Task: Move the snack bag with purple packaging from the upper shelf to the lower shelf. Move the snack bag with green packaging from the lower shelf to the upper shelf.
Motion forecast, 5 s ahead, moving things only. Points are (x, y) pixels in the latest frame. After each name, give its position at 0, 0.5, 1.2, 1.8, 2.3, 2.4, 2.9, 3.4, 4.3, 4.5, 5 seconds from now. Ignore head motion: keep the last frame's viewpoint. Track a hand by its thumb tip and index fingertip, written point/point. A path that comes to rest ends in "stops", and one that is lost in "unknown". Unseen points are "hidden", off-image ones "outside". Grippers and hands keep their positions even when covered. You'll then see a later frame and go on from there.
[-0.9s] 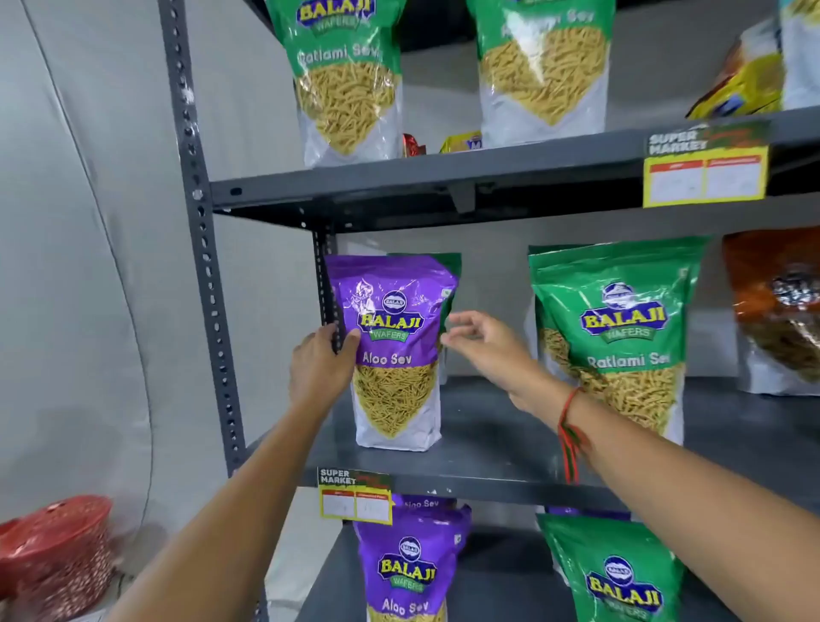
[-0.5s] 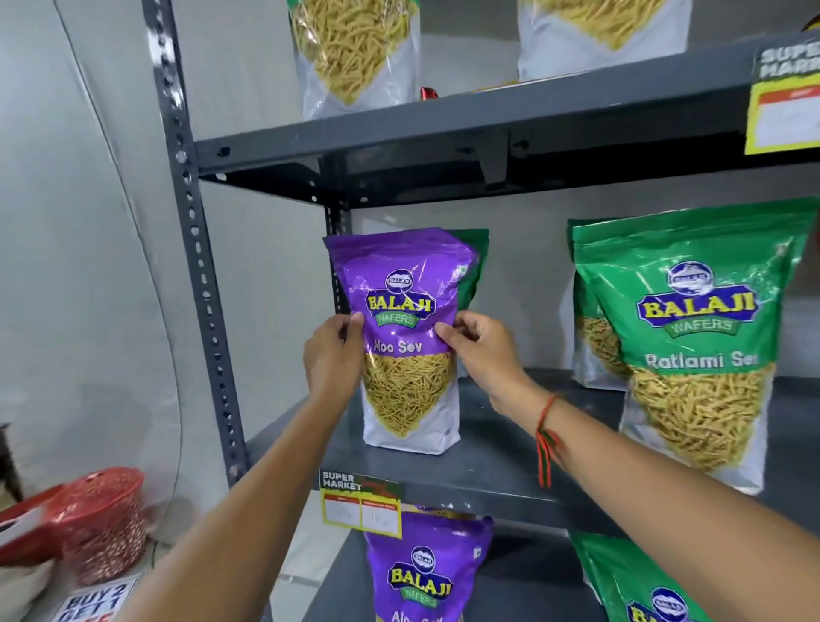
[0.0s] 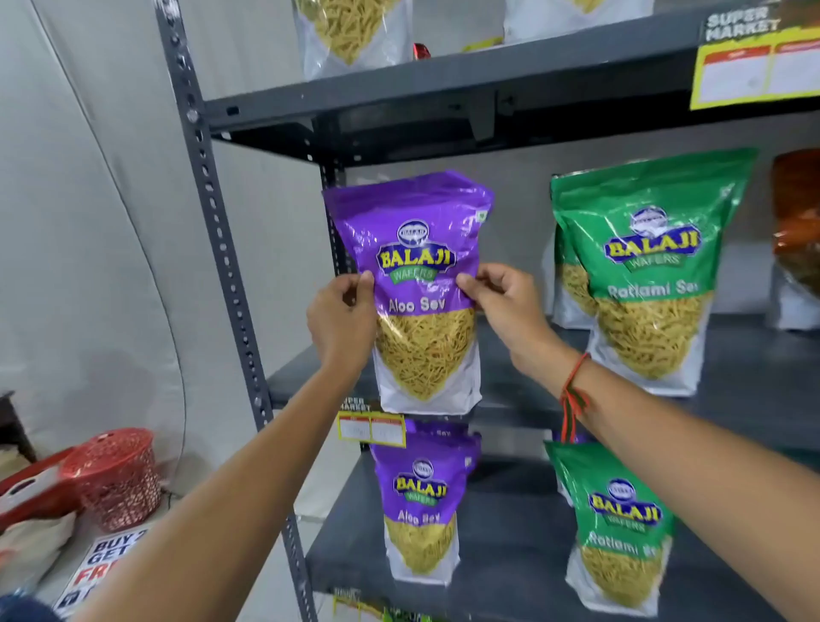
purple Balaji Aloo Sev snack bag: (419, 295) (480, 464) (496, 525) stops
green Balaji Ratlami Sev snack bag: (621, 530) (621, 530) (621, 530) (621, 530) (615, 527) (615, 529) (657, 579) (543, 383) (426, 284) (426, 284) (399, 282)
left hand: (363, 267)/(370, 283) (414, 436)/(423, 452) (454, 508)/(450, 514) (548, 543)/(544, 540) (587, 523)/(593, 546) (587, 523)/(591, 548) (619, 581)/(619, 605) (492, 393)/(496, 415) (403, 303)/(393, 308) (426, 370)/(395, 337) (398, 363)/(378, 333)
right hand: (458, 280)/(454, 283) (533, 445)/(536, 450) (530, 515)/(538, 527) (585, 516)/(584, 511) (670, 540)/(664, 532) (675, 534)/(670, 538) (750, 594)/(736, 591) (636, 396)/(625, 397) (469, 300)/(475, 290) (449, 370)/(463, 323) (415, 364)/(433, 320)

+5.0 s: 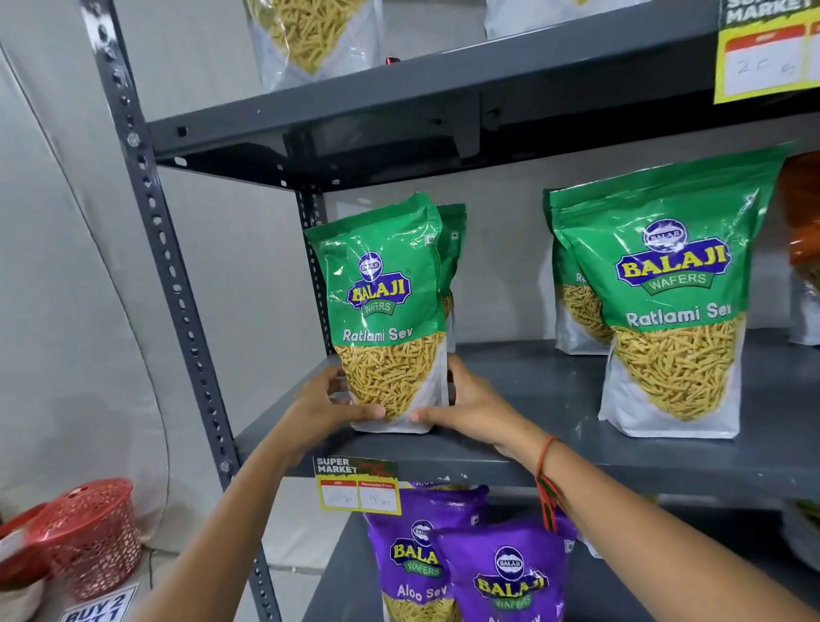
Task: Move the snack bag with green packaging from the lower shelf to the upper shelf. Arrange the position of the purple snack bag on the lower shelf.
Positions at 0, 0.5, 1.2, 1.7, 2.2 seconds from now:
purple Balaji Aloo Sev snack bag: (510, 587) (510, 587) (505, 605) (586, 599) (676, 602)
left hand: (387, 414)/(363, 376) (354, 427)/(318, 401) outside outside outside
right hand: (407, 414)/(426, 358) (457, 413)/(476, 359) outside outside outside

